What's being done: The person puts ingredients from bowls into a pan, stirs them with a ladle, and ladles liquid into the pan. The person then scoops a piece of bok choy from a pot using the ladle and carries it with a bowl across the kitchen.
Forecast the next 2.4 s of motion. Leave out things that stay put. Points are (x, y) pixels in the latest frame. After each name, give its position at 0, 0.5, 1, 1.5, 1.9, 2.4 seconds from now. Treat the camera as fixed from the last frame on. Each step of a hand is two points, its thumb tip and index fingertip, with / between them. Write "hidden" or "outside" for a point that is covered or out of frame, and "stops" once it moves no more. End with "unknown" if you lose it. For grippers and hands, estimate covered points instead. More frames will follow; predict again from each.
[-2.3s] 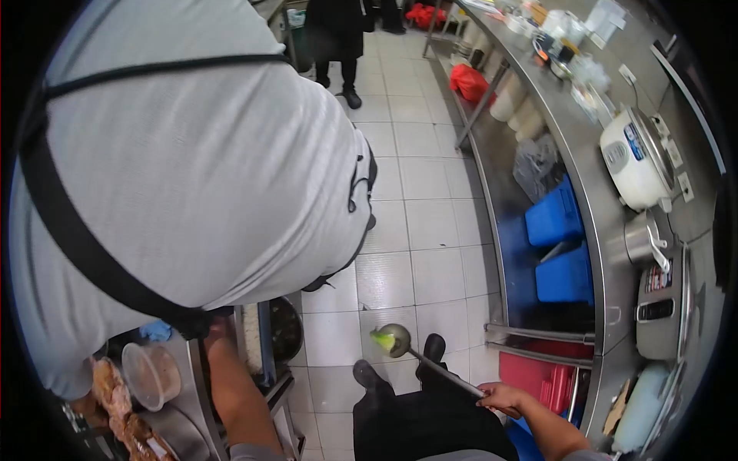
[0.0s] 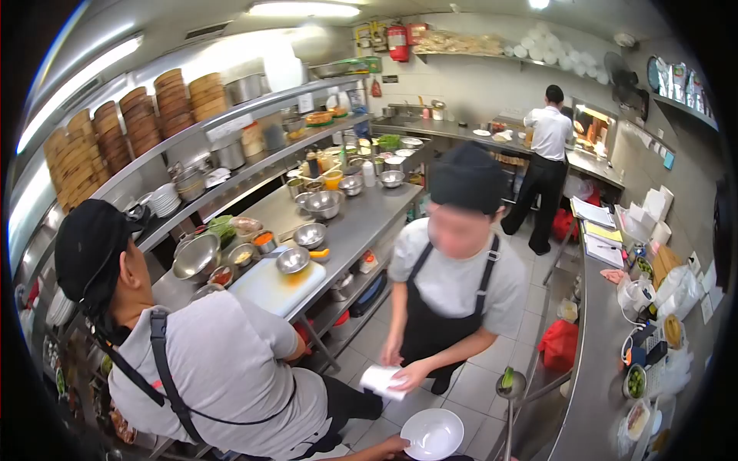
long-handled metal ladle: (510, 424) (550, 338) (552, 284) (541, 234) (526, 192) (496, 166)
piece of green bok choy: (507, 378) (540, 289) (539, 250) (528, 211) (508, 176) (478, 154)
empty white bowl: (432, 434) (494, 368) (489, 291) (491, 225) (475, 192) (461, 152)
left hand: (414, 443)/(416, 438) (483, 379)/(481, 376) (486, 301)/(481, 299) (489, 231)/(486, 232) (476, 196)/(472, 198) (459, 154)/(457, 157)
right hand: (507, 457)/(507, 457) (547, 370)/(547, 367) (556, 308)/(555, 308) (546, 249)/(545, 250) (536, 201)/(535, 203) (505, 171)/(504, 172)

